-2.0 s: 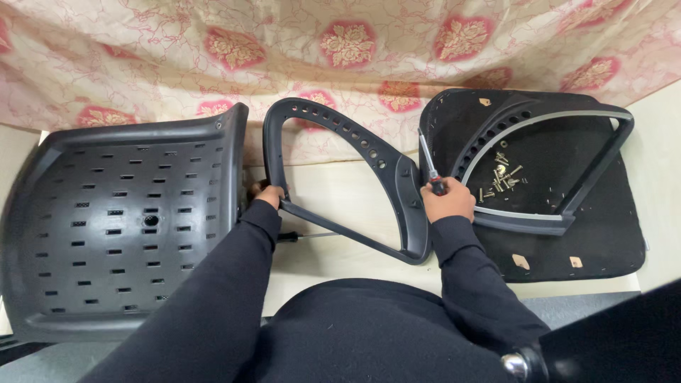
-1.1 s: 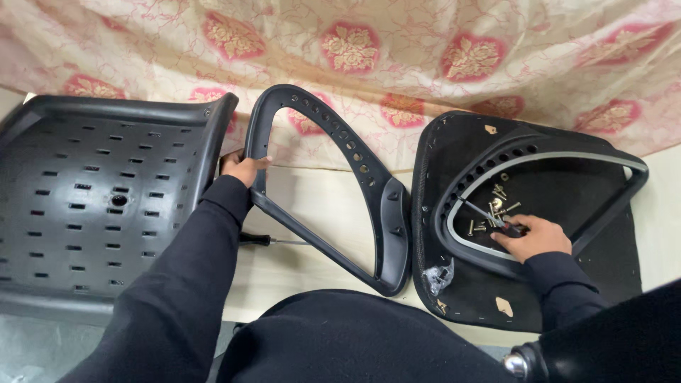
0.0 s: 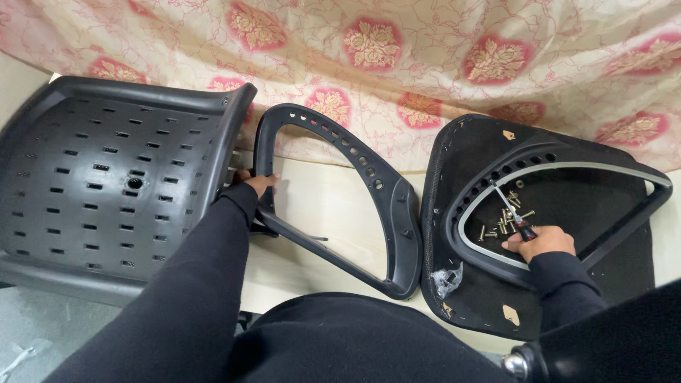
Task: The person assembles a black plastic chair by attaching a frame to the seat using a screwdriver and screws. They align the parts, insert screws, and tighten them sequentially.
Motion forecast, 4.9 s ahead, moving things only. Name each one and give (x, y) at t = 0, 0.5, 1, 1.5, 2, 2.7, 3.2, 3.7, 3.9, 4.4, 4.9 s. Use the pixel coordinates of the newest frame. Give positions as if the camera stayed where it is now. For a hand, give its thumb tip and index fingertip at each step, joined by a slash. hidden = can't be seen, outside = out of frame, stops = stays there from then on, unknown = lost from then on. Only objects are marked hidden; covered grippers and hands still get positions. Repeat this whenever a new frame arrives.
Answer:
black plastic armrest frame: (338, 197) (338, 196) (337, 198) (341, 200) (339, 199) (312, 190) (306, 193) (306, 192) (303, 195) (295, 196) (290, 196)
red and black screwdriver: (517, 218) (511, 223) (517, 219) (517, 216) (420, 212) (308, 166) (304, 159) (300, 167) (297, 167) (285, 163) (283, 162)
left hand: (277, 178)/(269, 182) (279, 178)/(273, 182) (277, 181)/(271, 182) (284, 182)/(278, 185) (276, 173)/(272, 178) (267, 174)/(266, 162) (261, 163)/(266, 164) (262, 151)/(267, 163) (257, 155)/(265, 166) (244, 163)/(253, 172) (245, 172)/(245, 177)
right hand: (506, 246)/(515, 241) (506, 242)/(513, 237) (513, 231)/(517, 227) (502, 229)/(505, 223) (397, 231)/(404, 225) (275, 183)/(281, 176) (274, 170)/(280, 163) (269, 176)/(275, 171) (268, 172)/(271, 168) (260, 173)/(262, 171) (260, 176)/(261, 175)

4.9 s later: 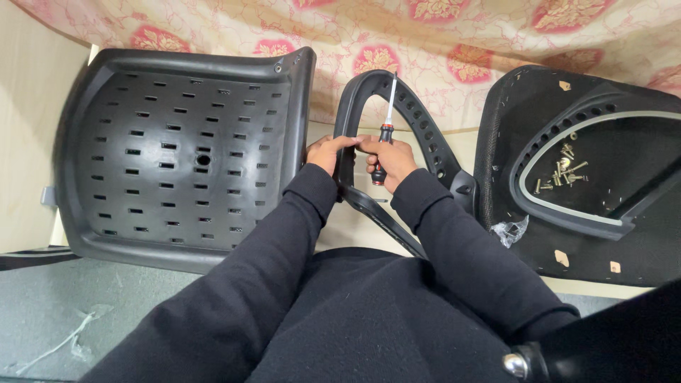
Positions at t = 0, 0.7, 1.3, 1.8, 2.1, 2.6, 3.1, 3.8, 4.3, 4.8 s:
black plastic armrest frame: (399, 163) (398, 167) (398, 168) (399, 168) (399, 168) (397, 170) (396, 172) (389, 174) stops
red and black screwdriver: (387, 128) (382, 128) (385, 129) (384, 134) (386, 134) (373, 131) (345, 151) (369, 136) (385, 168) (384, 166)
small metal screw: hidden (356, 149) (357, 149) hidden hidden hidden hidden hidden (341, 145) (340, 145)
left hand: (352, 139)/(348, 145) (352, 142)/(347, 146) (352, 143)/(349, 147) (349, 145)/(346, 151) (350, 145)/(346, 149) (348, 141)/(345, 148) (341, 144)/(331, 146) (338, 140)/(329, 147) (330, 130)/(335, 144) (331, 132)/(335, 147)
right hand: (363, 143)/(362, 141) (360, 142)/(361, 147) (360, 148)/(357, 146) (357, 144)/(359, 149) (359, 145)/(355, 144) (357, 145)/(361, 152) (346, 162)/(349, 159) (364, 161)/(365, 147) (390, 181)/(393, 166) (389, 179)/(392, 161)

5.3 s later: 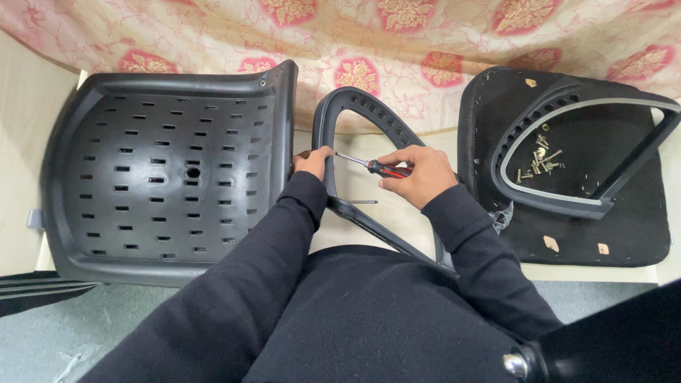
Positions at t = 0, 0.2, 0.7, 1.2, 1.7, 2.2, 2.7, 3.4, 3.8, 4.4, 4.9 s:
red and black screwdriver: (375, 166) (375, 166) (378, 150) (378, 152) (380, 151) (382, 153) (383, 152) (397, 139) (395, 148) (395, 144) (397, 152)
left hand: (330, 149)/(321, 154) (326, 151)/(316, 154) (328, 162)/(315, 157) (330, 165)/(315, 158) (331, 166)/(320, 159) (334, 164)/(324, 158) (337, 165)/(327, 160) (334, 155)/(317, 150) stops
right hand: (380, 183)/(380, 161) (382, 184)/(380, 161) (393, 157)/(403, 142) (393, 162)/(406, 142) (393, 155)/(408, 135) (397, 148)/(410, 159) (400, 159)/(407, 145) (422, 132)/(431, 128) (422, 159)/(424, 140) (419, 155)/(435, 134) (424, 139)/(432, 162)

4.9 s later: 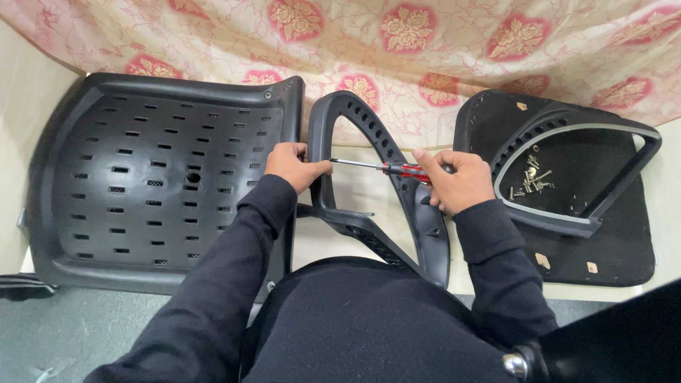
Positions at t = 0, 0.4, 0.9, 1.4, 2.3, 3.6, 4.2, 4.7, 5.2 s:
right hand: (417, 157)/(423, 178) (418, 180)/(423, 160) (418, 178)/(433, 156) (417, 167)/(423, 164) (410, 165)/(410, 160) (410, 178)/(429, 153) (411, 162)/(415, 156) (414, 173)/(419, 152) (410, 164)/(411, 162)

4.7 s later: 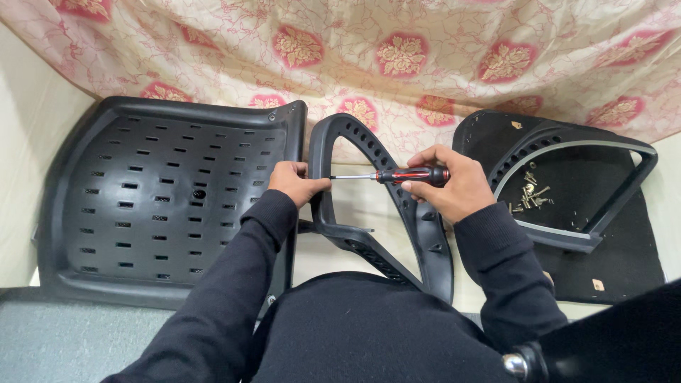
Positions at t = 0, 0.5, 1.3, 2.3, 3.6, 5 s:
red and black screwdriver: (385, 177) (384, 179) (381, 177) (381, 180) (382, 180) (458, 180)
right hand: (408, 187)/(413, 166) (405, 178)/(406, 177) (398, 188)/(394, 172) (392, 194)/(398, 180) (389, 193)/(396, 194) (430, 192)/(441, 198)

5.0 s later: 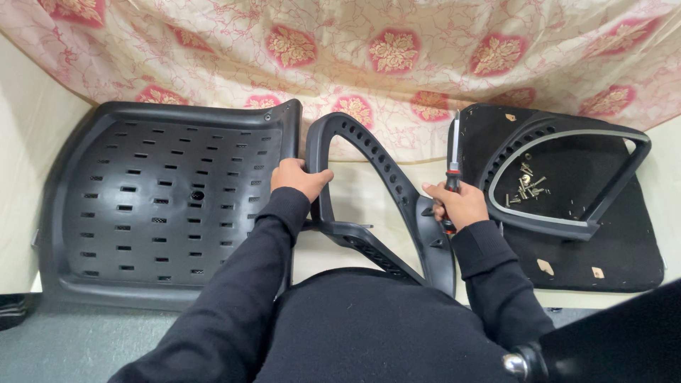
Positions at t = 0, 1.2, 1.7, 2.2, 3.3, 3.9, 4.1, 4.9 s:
red and black screwdriver: (453, 172) (536, 178) (524, 180) (522, 181) (510, 183) stops
left hand: (328, 175)/(312, 180) (330, 166)/(324, 166) (329, 167)/(323, 166) (327, 167)/(321, 166) stops
right hand: (426, 186)/(437, 191) (516, 194)/(527, 203) (506, 194)/(526, 205) (503, 194)/(518, 203) (492, 201)/(503, 206) stops

